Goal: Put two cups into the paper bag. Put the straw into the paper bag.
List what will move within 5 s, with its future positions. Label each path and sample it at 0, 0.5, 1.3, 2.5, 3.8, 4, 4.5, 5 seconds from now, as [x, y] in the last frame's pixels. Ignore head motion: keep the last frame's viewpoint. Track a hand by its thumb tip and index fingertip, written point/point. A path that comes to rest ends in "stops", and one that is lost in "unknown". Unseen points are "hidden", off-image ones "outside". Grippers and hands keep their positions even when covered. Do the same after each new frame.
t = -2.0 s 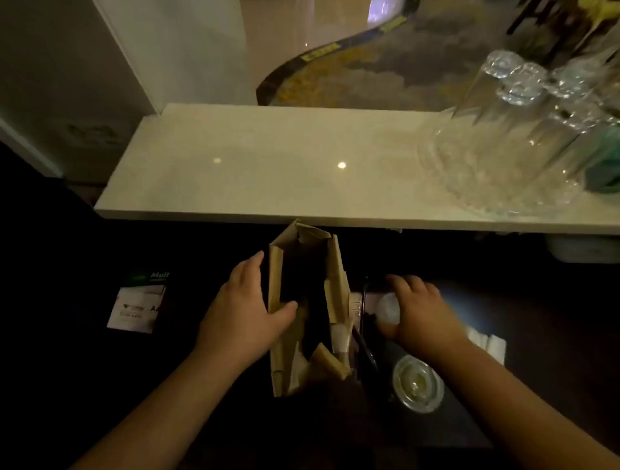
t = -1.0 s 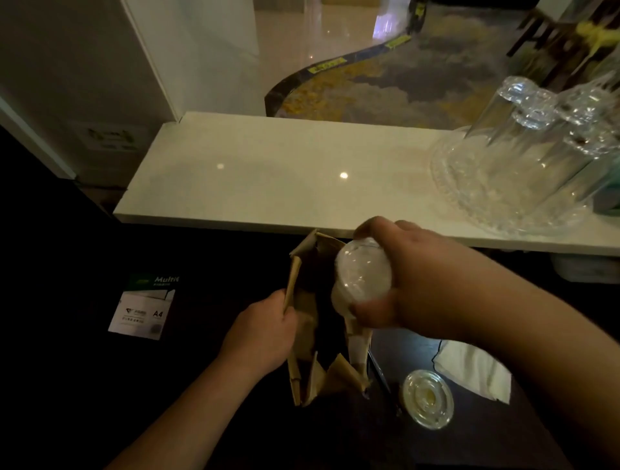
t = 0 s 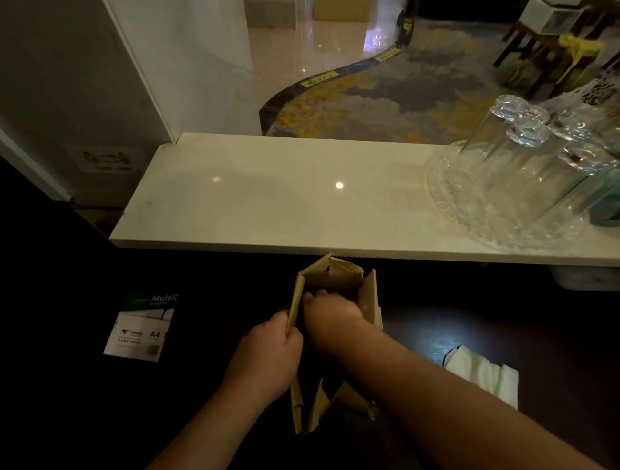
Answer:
brown paper bag: [334, 344] [327, 342] [324, 340] [334, 346] [324, 345] [322, 345] [325, 342] [329, 338]
clear lidded plastic cup: [326, 320] [314, 326] stops
lidded cup of orange drink: [430, 422] [427, 422] [372, 329] hidden [314, 372] stops
black wrapped straw: [385, 396] [385, 396] [385, 396] [385, 396] [370, 365] [384, 350] [357, 338] hidden
left hand: [297, 323]/[299, 337] [299, 328]/[297, 334] [296, 334]/[297, 338] [291, 342]/[295, 351] [287, 342]/[292, 337] [285, 341]/[291, 339] [291, 338]/[295, 337] [283, 337]/[290, 337]
right hand: [308, 327]/[307, 304] [412, 423]/[417, 362] [363, 371]/[357, 272] [304, 371]/[306, 346] [382, 385]/[383, 382] [384, 364]/[389, 354] [350, 338]/[346, 341] [308, 365]/[301, 360]

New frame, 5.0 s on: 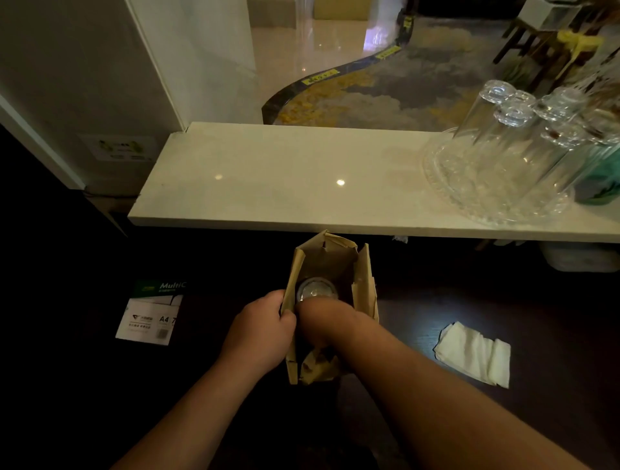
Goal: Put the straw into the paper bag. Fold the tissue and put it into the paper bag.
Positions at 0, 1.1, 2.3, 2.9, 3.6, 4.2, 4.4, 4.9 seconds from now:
brown paper bag: [331, 305] [329, 309] [324, 306] [331, 307] [332, 304] [361, 304] stops
black wrapped straw: hidden [372, 330] [335, 302] [302, 295] [306, 316] stops
white tissue: [474, 355] [474, 355] [474, 355] [474, 355] [474, 355] [474, 355] [520, 352] [470, 355]
left hand: [289, 304]/[296, 305] [299, 308]/[302, 302] [294, 305]/[297, 302] [292, 309]/[295, 301] [306, 296]/[294, 270] [409, 320]/[408, 309] [455, 361]/[439, 356] [409, 417]/[411, 380]
right hand: [313, 335]/[306, 332] [367, 348]/[376, 347] [336, 306]/[335, 309] [314, 335]/[310, 335] [314, 304]/[315, 307] [438, 342]/[442, 340] [435, 343]/[449, 345] [405, 412]/[403, 396]

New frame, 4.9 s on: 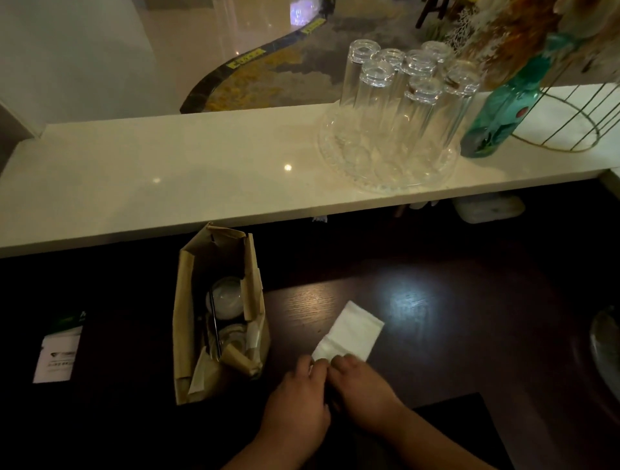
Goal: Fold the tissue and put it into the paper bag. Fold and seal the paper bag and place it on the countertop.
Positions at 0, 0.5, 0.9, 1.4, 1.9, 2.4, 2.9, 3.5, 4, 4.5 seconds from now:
brown paper bag: [220, 314] [220, 314] [220, 314] [220, 314] [220, 314] [220, 314] [220, 314] [203, 315] [197, 322] [199, 311]
white tissue: [350, 335] [339, 343] [345, 329] [346, 328] [347, 348] [329, 337] [257, 227] [201, 316] [197, 311] [197, 311]
left hand: [329, 401]/[331, 363] [325, 375]/[316, 354] [338, 370]/[339, 339] [333, 363]/[335, 337] [336, 352]/[331, 336] [329, 355]/[329, 340] [238, 257]/[217, 234] [165, 305]/[163, 308] [185, 347]/[169, 354] [154, 307]/[158, 297]
right hand: [330, 395]/[330, 378] [343, 363]/[346, 360] [362, 314]/[360, 305] [353, 361]/[353, 350] [362, 339]/[366, 334] [338, 348]/[340, 342] [286, 240]/[284, 236] [228, 310]/[211, 302] [210, 265]/[201, 231] [242, 256]/[245, 237]

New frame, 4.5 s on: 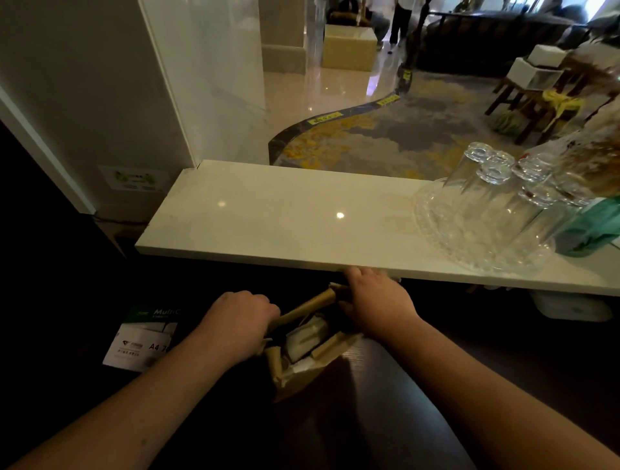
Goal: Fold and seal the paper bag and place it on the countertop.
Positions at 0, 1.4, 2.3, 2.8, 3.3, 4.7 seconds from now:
brown paper bag: [308, 341] [304, 343] [316, 345] [307, 342] [295, 355] [344, 231]
left hand: [269, 327]/[272, 319] [272, 318]/[274, 319] [309, 319]/[310, 320] [280, 320]/[269, 320] [266, 330]/[260, 336] [287, 175]/[278, 180]
right hand: [345, 300]/[349, 284] [325, 307]/[329, 311] [322, 322]/[319, 312] [339, 312]/[340, 311] [289, 337]/[281, 336] [415, 195]/[419, 208]

